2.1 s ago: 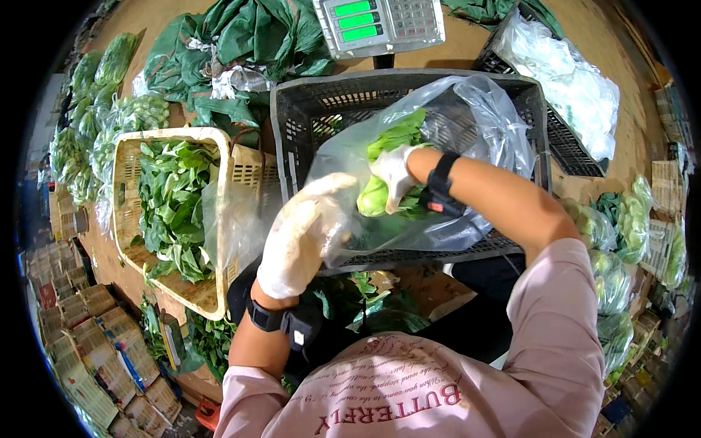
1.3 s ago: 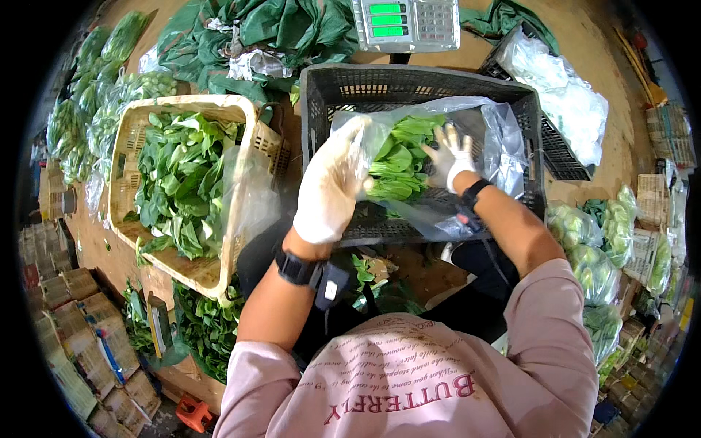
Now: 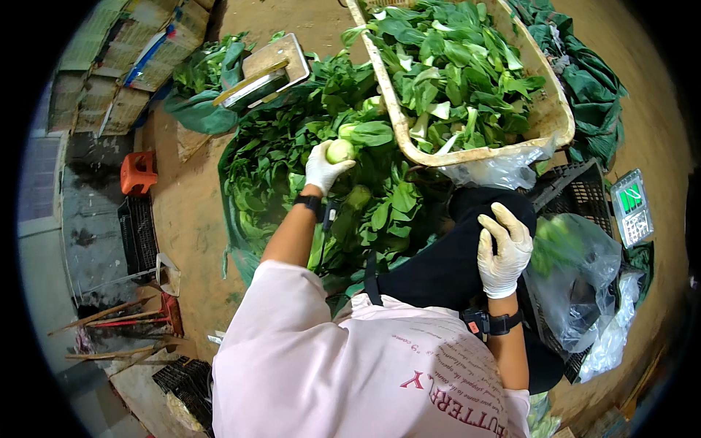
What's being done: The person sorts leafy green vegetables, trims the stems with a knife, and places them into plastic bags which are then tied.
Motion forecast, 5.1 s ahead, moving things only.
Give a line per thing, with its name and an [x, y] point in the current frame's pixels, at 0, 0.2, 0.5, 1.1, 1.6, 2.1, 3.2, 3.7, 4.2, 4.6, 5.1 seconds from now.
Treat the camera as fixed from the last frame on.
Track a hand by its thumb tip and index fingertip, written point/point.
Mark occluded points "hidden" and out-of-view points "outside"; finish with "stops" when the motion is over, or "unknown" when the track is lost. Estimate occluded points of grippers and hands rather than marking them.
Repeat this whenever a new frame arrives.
bok choy head: [343, 159] [330, 182] [389, 233] [413, 247] [419, 252] [428, 202] [427, 148] [404, 141] [400, 144] [395, 158] [380, 147]
left hand: [350, 163]/[330, 142] [293, 163]/[306, 148] [363, 178]/[397, 173] [429, 244]/[418, 182] [436, 262]/[428, 202] [415, 209]/[426, 158] [424, 184]/[437, 162] [382, 142]/[428, 138] [424, 158]/[434, 142] [429, 172]/[439, 151] [352, 142]/[411, 139]
right hand: [487, 231]/[486, 219] [487, 227]/[488, 216] [399, 228]/[408, 168] [403, 237]/[416, 188] [422, 220]/[433, 203] [420, 225]/[432, 158] [455, 211]/[464, 171] [518, 106]/[515, 99] [440, 160]/[462, 138] [468, 164]/[468, 150] [515, 83]/[546, 79]

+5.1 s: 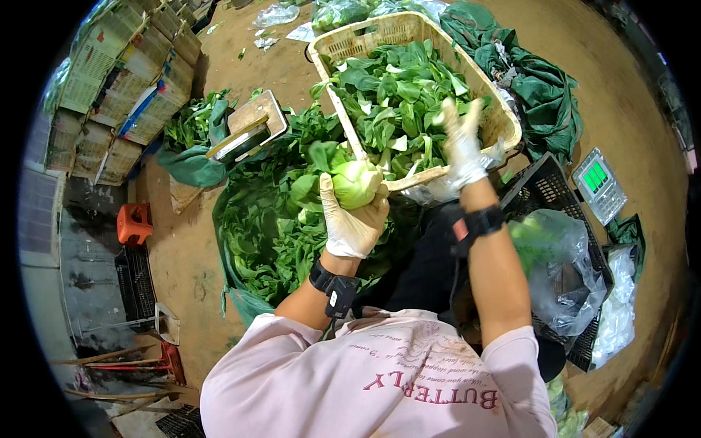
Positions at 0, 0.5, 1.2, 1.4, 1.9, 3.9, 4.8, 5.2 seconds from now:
bok choy head: [342, 178] [406, 197] [572, 264] [537, 259] [530, 266] [543, 266] stops
bok choy head: hidden hidden hidden hidden hidden [450, 225] [446, 226] [455, 257]
bok choy head: hidden hidden hidden hidden hidden [341, 238] [330, 239] [411, 296]
left hand: [319, 176]/[363, 167] [401, 214]/[436, 201] [561, 260]/[566, 247] [575, 229]/[578, 216] [573, 232]/[571, 225] [326, 218]/[326, 222] [272, 220]/[320, 203] [410, 329]/[425, 263]
right hand: [440, 104]/[471, 93] [422, 253]/[451, 203] [575, 275]/[572, 260] [549, 271]/[548, 267] [540, 298]/[551, 284] [472, 221]/[462, 198] [461, 224]/[457, 187] [451, 302]/[479, 213]

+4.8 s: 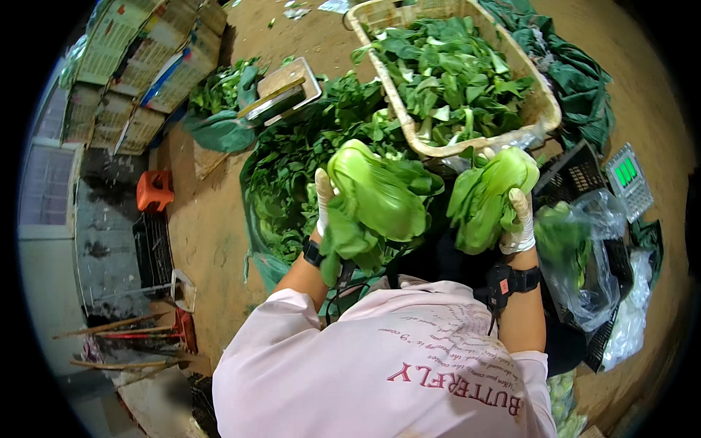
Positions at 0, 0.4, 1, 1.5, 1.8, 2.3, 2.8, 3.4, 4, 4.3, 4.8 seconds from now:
clear plastic bag: [580, 257] [580, 257] [580, 257] [580, 257] [584, 263] [601, 274] [587, 266] [582, 271] stops
bok choy head: [493, 195] [510, 222] [567, 274] [648, 276] [591, 257] [554, 268] [573, 273] hidden hidden hidden hidden
bok choy head: [372, 199] [458, 263] [522, 300] [631, 276] [575, 277] [541, 281] [559, 289] hidden hidden hidden hidden
bok choy head: hidden hidden hidden hidden hidden hidden hidden [368, 250] [364, 242] [358, 242] [367, 226]
left hand: [311, 175]/[362, 162] [454, 299]/[478, 226] [494, 331]/[556, 233] [623, 299]/[651, 256] [572, 283]/[591, 293] [543, 291]/[561, 295] [563, 287]/[577, 277] [326, 160]/[335, 170] [364, 240]/[352, 236] [357, 251]/[345, 236] [350, 242]/[355, 202]
right hand: [510, 193]/[504, 157] [506, 268]/[531, 181] [578, 296]/[591, 247] [620, 305]/[636, 309] [609, 312]/[607, 305] [631, 316]/[628, 299] [629, 314]/[630, 302] [597, 275]/[612, 260] [483, 217]/[477, 208] [482, 216]/[475, 207] [434, 238]/[436, 197]

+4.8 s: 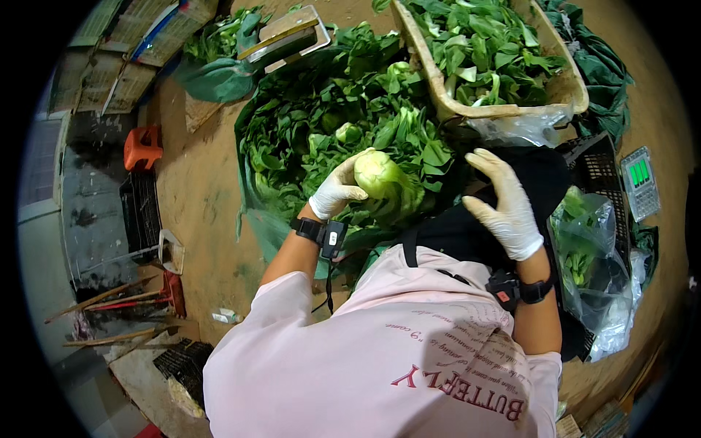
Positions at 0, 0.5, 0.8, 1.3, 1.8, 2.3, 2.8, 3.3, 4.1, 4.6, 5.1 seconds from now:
bok choy head: [383, 182] [524, 188] [546, 210] [542, 202] [539, 204] [534, 205] [542, 199] [574, 220] [529, 235] [499, 244] [551, 262]
bok choy head: hidden hidden hidden [384, 142] [381, 157] [387, 161] [361, 152] [428, 177] [462, 197] [437, 158] [494, 196]
left hand: [367, 199]/[373, 153] [385, 132]/[364, 97] [436, 193]/[430, 143] [359, 157]/[366, 153] [354, 172]/[340, 170] [396, 166]/[380, 141] [368, 161]/[362, 133] [407, 127]/[453, 117] [447, 195]/[486, 127] [386, 109]/[447, 105] [514, 202]/[523, 152]
right hand: [468, 202]/[476, 157] [556, 198]/[538, 139] [587, 201]/[564, 159] [583, 209]/[555, 155] [583, 208]/[556, 159] [581, 205]/[546, 152] [586, 209]/[559, 152] [606, 237]/[602, 193] [539, 235]/[558, 191] [495, 246]/[526, 192] [539, 224]/[550, 151]

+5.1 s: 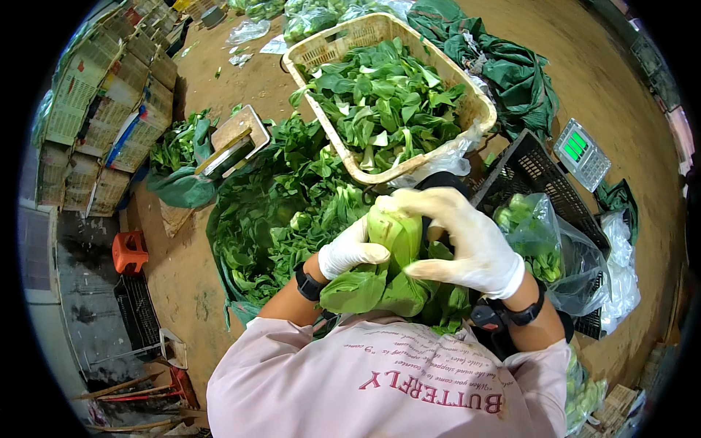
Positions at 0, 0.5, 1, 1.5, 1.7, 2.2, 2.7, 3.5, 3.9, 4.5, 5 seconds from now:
clear plastic bag: [553, 254] [553, 254] [553, 254] [553, 254] [553, 254] [553, 254] [553, 254] [555, 246] [580, 238] [544, 233] [574, 203]
bok choy head: [447, 287] [447, 287] [423, 283] [450, 284] [475, 274] [474, 231] [549, 245] [588, 254] [559, 220] [536, 230] [514, 216]
bok choy head: [392, 250] [392, 261] [320, 227] [359, 229] [359, 249] [452, 279] [570, 291] [607, 276] [569, 235] [567, 213] [516, 224]
left hand: [386, 255]/[410, 204] [383, 272]/[411, 219] [308, 254]/[298, 184] [345, 245]/[347, 245] [358, 264]/[351, 225] [437, 301]/[433, 213] [533, 312]/[541, 212] [536, 232]/[539, 223] [566, 207]/[561, 200] [551, 185]/[549, 188] [565, 202]/[554, 200]
right hand: [417, 263]/[413, 201] [417, 216]/[404, 207] [412, 269]/[429, 235] [453, 294]/[463, 237] [484, 285]/[493, 226] [469, 269]/[502, 192] [494, 302]/[541, 239] [580, 304]/[597, 270] [539, 252]/[535, 221] [535, 230]/[528, 221] [493, 221]/[499, 205]

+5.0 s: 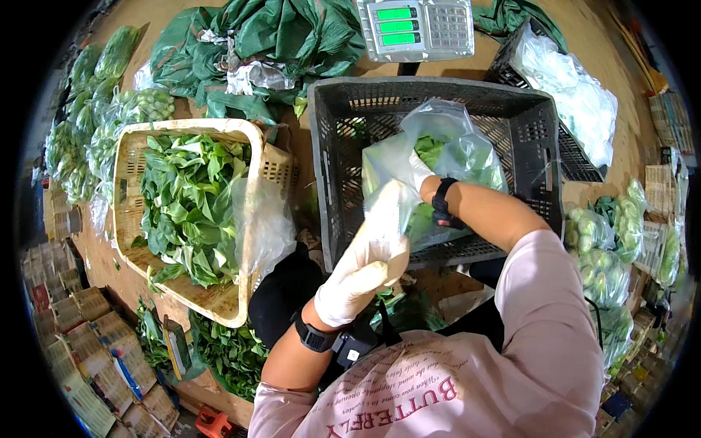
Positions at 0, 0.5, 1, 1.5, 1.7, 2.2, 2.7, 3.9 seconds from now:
clear plastic bag: [436, 170] [433, 170] [459, 199] [428, 225] stops
bok choy head: [400, 203] [395, 197] [409, 221] stops
bok choy head: hidden hidden hidden hidden hidden [306, 341] [291, 344] [273, 364]
left hand: [386, 270]/[399, 193] [403, 287]/[416, 194] [354, 209]/[372, 155] [342, 271]/[327, 220] [216, 345]/[215, 320] [300, 320]/[277, 317] [285, 358]/[281, 348] [286, 392]/[250, 381]
right hand: [386, 189]/[378, 166] [389, 185]/[387, 161] [549, 213]/[547, 209] [510, 308]/[499, 290] [396, 363]/[373, 359] [300, 345]/[286, 346] [295, 349]/[279, 347] [287, 376]/[246, 352]

